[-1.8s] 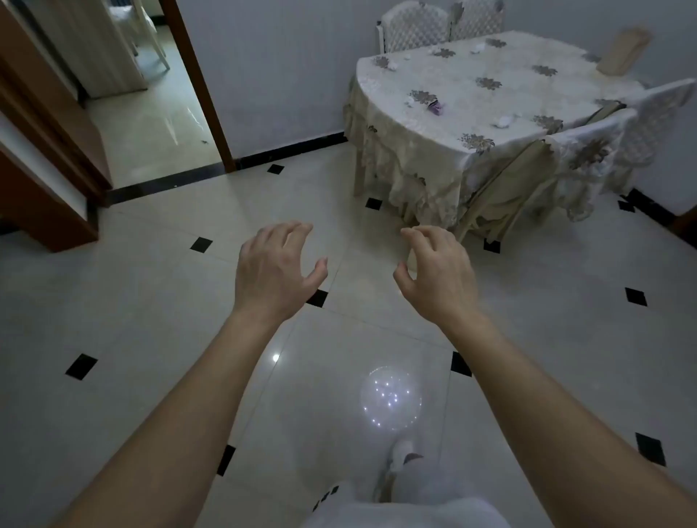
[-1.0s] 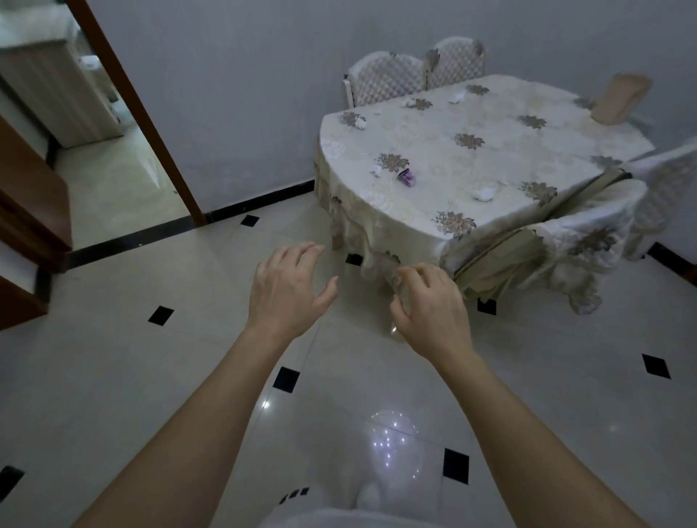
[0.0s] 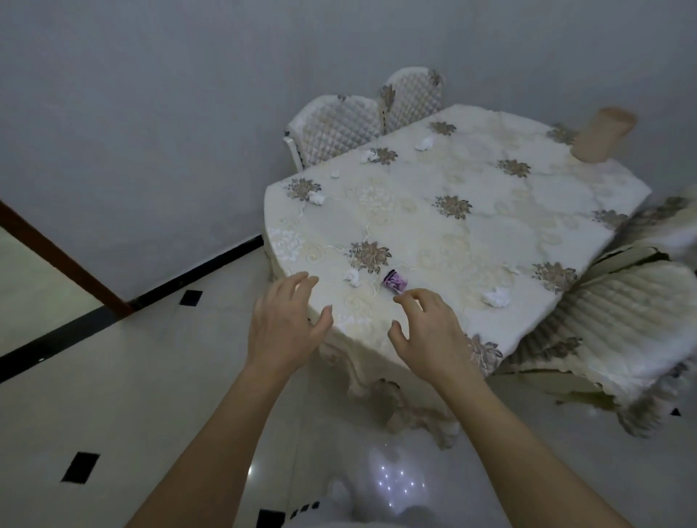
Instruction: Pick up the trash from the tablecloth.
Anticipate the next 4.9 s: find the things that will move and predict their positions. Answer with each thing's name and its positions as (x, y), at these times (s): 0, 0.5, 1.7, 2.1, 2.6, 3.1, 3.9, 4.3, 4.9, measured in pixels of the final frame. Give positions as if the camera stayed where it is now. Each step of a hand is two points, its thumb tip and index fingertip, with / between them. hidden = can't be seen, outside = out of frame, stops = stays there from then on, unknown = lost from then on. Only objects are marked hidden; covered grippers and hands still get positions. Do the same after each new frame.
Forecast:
purple wrapper: (394, 282) (394, 282) (393, 282) (402, 265) (423, 209) (492, 224) outside outside outside
crumpled white tissue: (352, 277) (352, 277) (357, 278) (361, 261) (382, 209) (436, 208) (636, 345) outside outside
left hand: (325, 309)/(313, 283) (342, 267)/(337, 254) (357, 284)/(355, 277) (364, 261)/(361, 261) (384, 211)/(387, 210) (438, 211)/(441, 213) (636, 350)/(636, 354) outside outside
right hand: (400, 326)/(401, 307) (419, 286)/(420, 270) (394, 293)/(401, 291) (399, 271)/(404, 276) (420, 214)/(422, 230) (483, 226)/(480, 246) outside/(686, 465) outside outside

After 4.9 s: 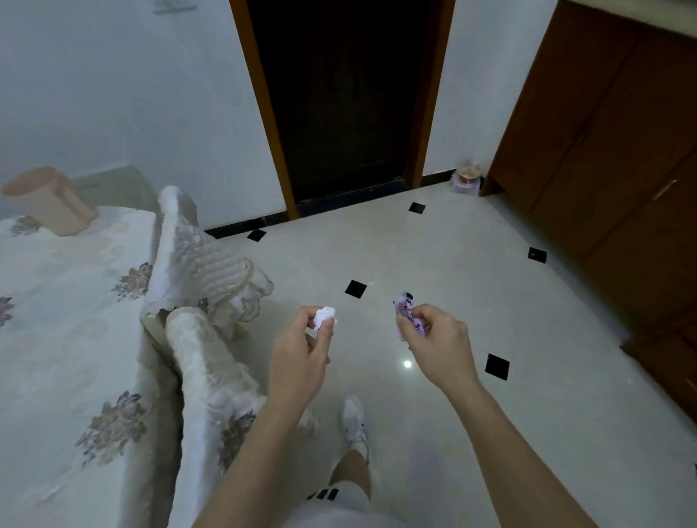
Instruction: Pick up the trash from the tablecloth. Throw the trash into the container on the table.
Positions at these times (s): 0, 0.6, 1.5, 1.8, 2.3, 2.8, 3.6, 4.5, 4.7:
purple wrapper: (408, 312) (355, 192) (276, 116) (239, 124) (161, 113) (97, 128) outside (55, 207) (55, 207)
crumpled white tissue: (323, 317) (287, 172) (236, 95) (202, 107) (119, 97) (54, 107) outside hidden hidden
left hand: (328, 319)/(331, 325) (292, 170)/(292, 179) (239, 95)/(240, 100) (206, 107)/(208, 111) (122, 94)/(125, 102) (57, 104)/(60, 109) outside (12, 158)/outside (9, 151)/outside
right hand: (404, 318)/(411, 338) (343, 175)/(350, 190) (270, 97)/(277, 105) (234, 104)/(244, 110) (151, 95)/(159, 100) (85, 108)/(92, 111) outside (11, 161)/outside (4, 156)/outside

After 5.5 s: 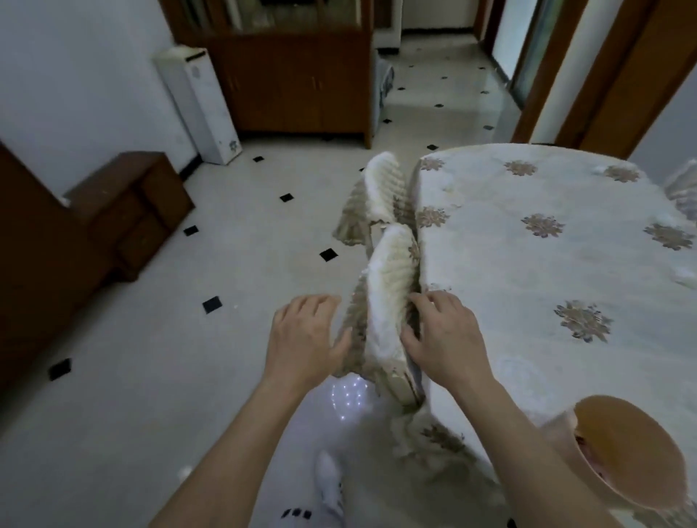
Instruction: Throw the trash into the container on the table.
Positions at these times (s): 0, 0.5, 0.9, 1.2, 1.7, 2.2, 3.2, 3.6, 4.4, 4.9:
large crumpled white tissue: (449, 189) (449, 189) (449, 189) (449, 189) (449, 189) (449, 189) (449, 189) (449, 189) (449, 191) (461, 158)
small white tissue scrap: (456, 205) (456, 205) (456, 205) (456, 205) (456, 205) (456, 205) (456, 205) (456, 205) (454, 205) (464, 171)
left hand: (345, 332)/(335, 307) (241, 297)/(231, 281) (211, 225)/(206, 216) (217, 200)/(215, 194) (262, 147)/(260, 143) (329, 117)/(330, 114) (432, 147)/(442, 151) (440, 173)/(455, 172) (444, 183)/(448, 185) (456, 149)/(455, 154)
right hand: (409, 331)/(415, 307) (295, 286)/(297, 267) (255, 224)/(260, 210) (258, 205)/(264, 195) (289, 159)/(295, 155) (350, 128)/(357, 127) (430, 168)/(442, 172) (446, 188)/(462, 192) (452, 201)/(451, 204) (464, 163)/(463, 168)

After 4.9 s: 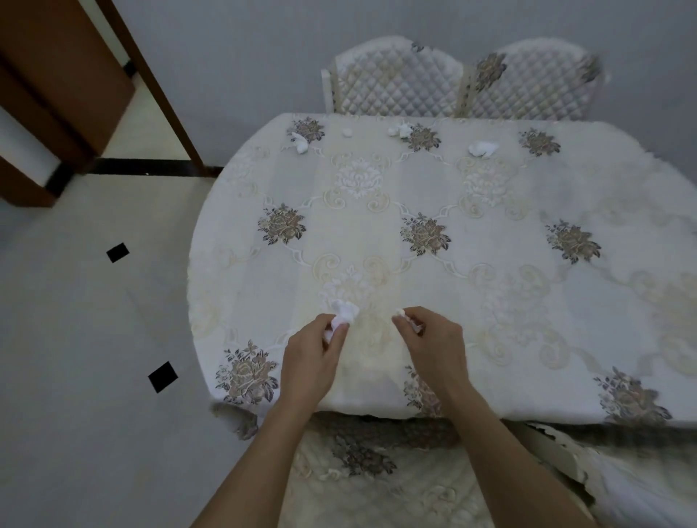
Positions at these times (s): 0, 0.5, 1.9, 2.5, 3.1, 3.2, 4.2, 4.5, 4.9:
large crumpled white tissue: (342, 316) (372, 286) outside outside outside outside outside outside outside
small white tissue scrap: (407, 319) (441, 298) outside outside outside outside outside outside outside
left hand: (344, 325)/(342, 327) (377, 302)/(374, 310) outside outside outside outside outside outside outside
right hand: (399, 316)/(399, 319) (434, 293)/(429, 302) outside outside outside outside outside outside outside

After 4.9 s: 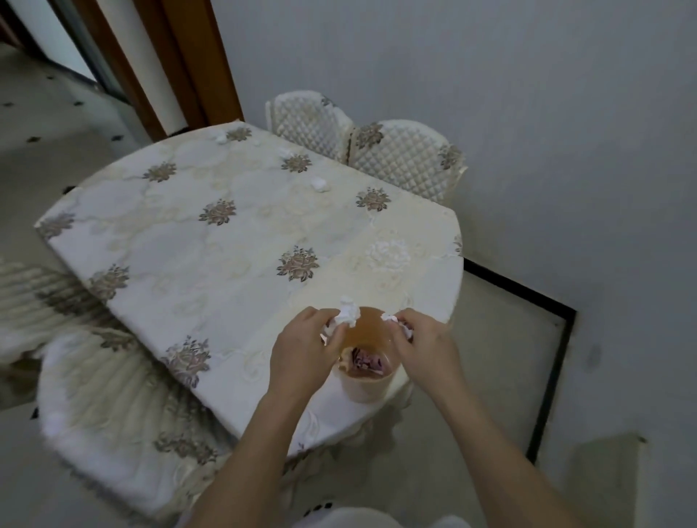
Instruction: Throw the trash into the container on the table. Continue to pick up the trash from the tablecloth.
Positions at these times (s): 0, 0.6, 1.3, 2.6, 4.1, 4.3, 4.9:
large crumpled white tissue: (344, 314) (361, 362) (361, 362) hidden hidden hidden hidden
left hand: (343, 325)/(339, 318) (349, 337)/(338, 302) (383, 297)/(378, 263) (592, 239)/(576, 219) (494, 113)/(481, 108) (471, 104)/(458, 102) (425, 86)/(411, 90)
right hand: (392, 320)/(394, 328) (380, 344)/(388, 323) (439, 314)/(450, 286) (629, 275)/(636, 262) (517, 119)/(513, 112) (490, 109)/(486, 102) (433, 79)/(425, 80)

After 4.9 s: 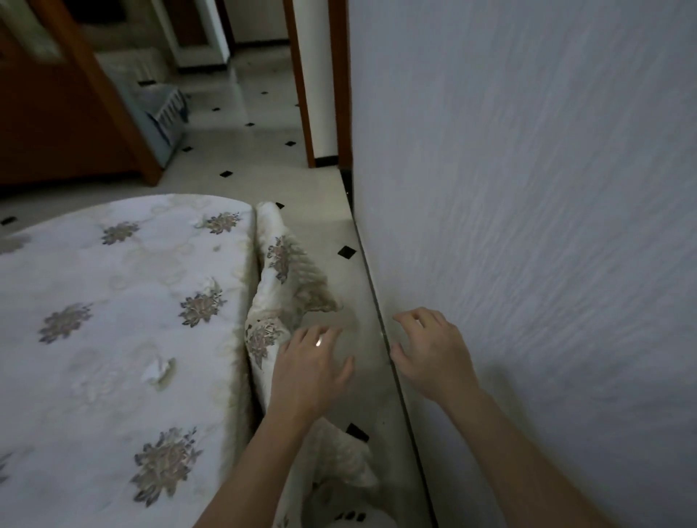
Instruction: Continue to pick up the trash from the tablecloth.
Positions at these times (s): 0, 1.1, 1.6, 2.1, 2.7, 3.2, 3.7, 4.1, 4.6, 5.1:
crumpled white tissue: (158, 371) (158, 371) (158, 371) (156, 368) (163, 371) (157, 364) (91, 314) (47, 331) (70, 465) outside
crumpled white tissue: (207, 286) (207, 286) (207, 286) (202, 289) (212, 288) (196, 280) (121, 245) (79, 261) (47, 379) outside
left hand: (349, 359)/(336, 338) (186, 284)/(175, 286) (160, 360)/(141, 368) (160, 362)/(142, 370) (166, 371)/(161, 374) (158, 357)/(158, 360) (97, 301)/(106, 304) (59, 315)/(71, 321) (76, 435)/(97, 433) outside
right hand: (400, 348)/(401, 329) (213, 263)/(205, 254) (206, 280)/(192, 273) (208, 294)/(194, 281) (216, 294)/(211, 282) (196, 281)/(207, 276) (122, 249)/(147, 239) (85, 267)/(116, 254) (56, 382)/(88, 350) outside/(161, 474)

